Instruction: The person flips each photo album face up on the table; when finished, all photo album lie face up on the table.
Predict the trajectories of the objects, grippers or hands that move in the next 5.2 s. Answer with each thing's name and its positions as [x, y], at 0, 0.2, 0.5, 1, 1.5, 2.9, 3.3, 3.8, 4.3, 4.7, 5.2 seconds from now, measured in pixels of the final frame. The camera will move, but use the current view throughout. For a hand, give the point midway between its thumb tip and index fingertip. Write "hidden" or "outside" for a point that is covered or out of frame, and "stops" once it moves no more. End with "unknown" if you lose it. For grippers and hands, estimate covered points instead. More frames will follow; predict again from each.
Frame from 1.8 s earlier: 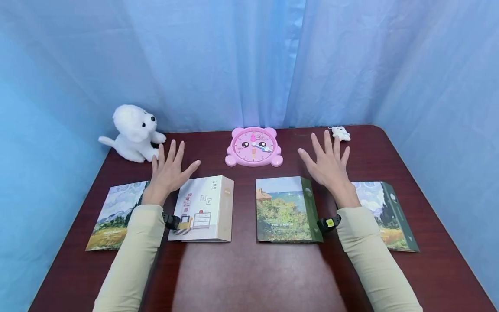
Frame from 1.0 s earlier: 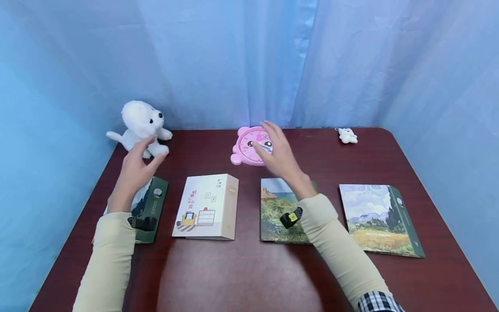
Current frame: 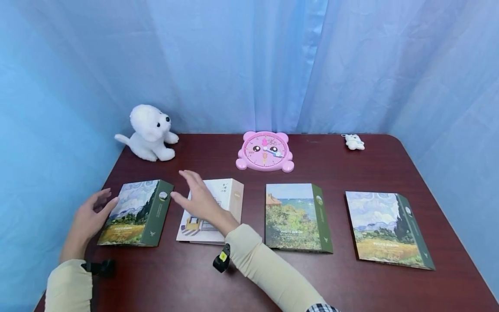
green wheat-field painting photo album: [136, 213] [136, 213] [136, 213] [137, 213] [138, 212] [152, 198] [143, 195] [134, 196] [130, 200] [128, 203] [128, 205]
left hand: [120, 192] [119, 195] [124, 194] [130, 193] [134, 193] [153, 178] [145, 174] [131, 173] [122, 183] [116, 187] [115, 190]
right hand: [182, 181] [172, 189] [163, 196] [159, 207] [158, 207] [168, 184] [159, 181] [147, 187] [143, 202] [143, 211] [143, 215]

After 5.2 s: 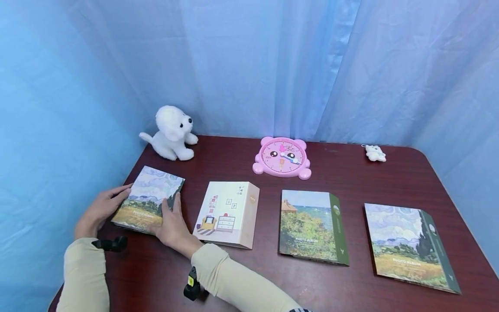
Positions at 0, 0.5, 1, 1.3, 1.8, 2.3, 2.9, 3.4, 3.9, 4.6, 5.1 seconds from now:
cream illustrated photo album: [226, 214] [226, 214] [226, 214] [226, 214] [226, 214] [226, 214] [226, 214] [228, 214] [231, 211] [235, 205] [239, 204]
left hand: [138, 186] [137, 186] [136, 188] [136, 183] [156, 171] [191, 179] [214, 194] [218, 196] [221, 196] [234, 192] [237, 188]
right hand: [162, 211] [161, 211] [160, 210] [163, 198] [196, 178] [235, 182] [248, 201] [251, 201] [251, 197] [257, 189] [257, 186]

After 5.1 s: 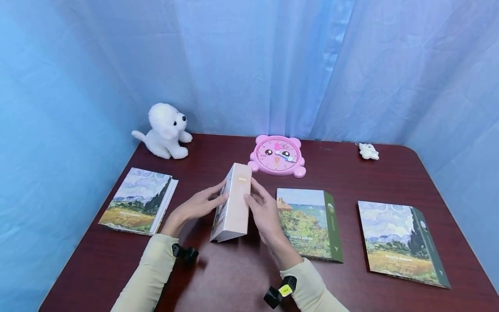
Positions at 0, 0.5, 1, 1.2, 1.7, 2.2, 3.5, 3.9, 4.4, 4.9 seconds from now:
cream illustrated photo album: [234, 203] [222, 200] [211, 200] [209, 201] [200, 202] [198, 205] [195, 207] stops
left hand: [232, 187] [224, 177] [214, 176] [211, 176] [198, 177] [192, 182] [186, 180] [203, 174] [240, 179] [269, 196]
right hand: [252, 185] [238, 181] [228, 180] [225, 181] [219, 195] [218, 200] [223, 199] [253, 185] [299, 186] [324, 203]

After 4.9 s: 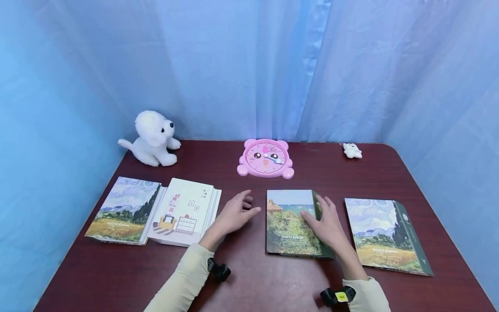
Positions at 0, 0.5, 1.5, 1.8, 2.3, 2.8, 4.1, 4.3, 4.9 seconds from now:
green seaside-cottage painting photo album: [298, 223] [297, 222] [296, 219] [297, 217] [300, 213] [297, 210] [263, 215] stops
left hand: [259, 198] [277, 209] [288, 206] [293, 205] [294, 200] [290, 189] [253, 195] [251, 197] [247, 201]
right hand: [313, 202] [317, 206] [313, 198] [315, 197] [318, 191] [308, 188] [277, 203] [276, 204] [274, 208]

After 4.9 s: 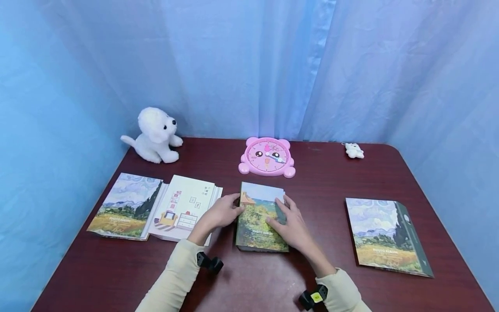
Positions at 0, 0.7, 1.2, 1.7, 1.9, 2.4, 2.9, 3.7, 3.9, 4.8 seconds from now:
green wheat-field painting photo album: [386, 237] [386, 237] [386, 237] [386, 237] [386, 237] [386, 237] [386, 235] [379, 228] [379, 225] [367, 217]
left hand: [247, 199] [243, 197] [274, 189] [318, 201] [334, 205] [355, 217] [358, 228] [357, 230] [358, 226] [358, 197]
right hand: [275, 207] [282, 205] [330, 201] [385, 208] [398, 214] [408, 226] [409, 226] [407, 216] [405, 212] [379, 198]

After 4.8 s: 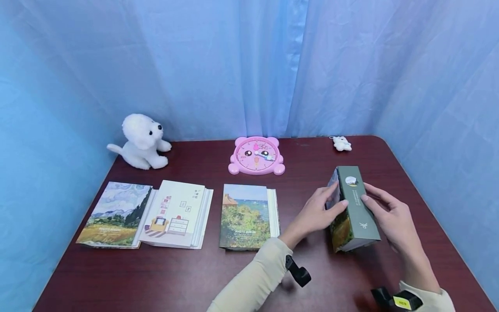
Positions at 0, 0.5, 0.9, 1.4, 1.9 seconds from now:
green wheat-field painting photo album: [352, 209] [335, 206] [315, 210] [318, 216] [319, 218]
left hand: [344, 190] [327, 187] [311, 189] [303, 197] [301, 200]
right hand: [365, 190] [346, 189] [326, 202] [325, 206] [325, 207]

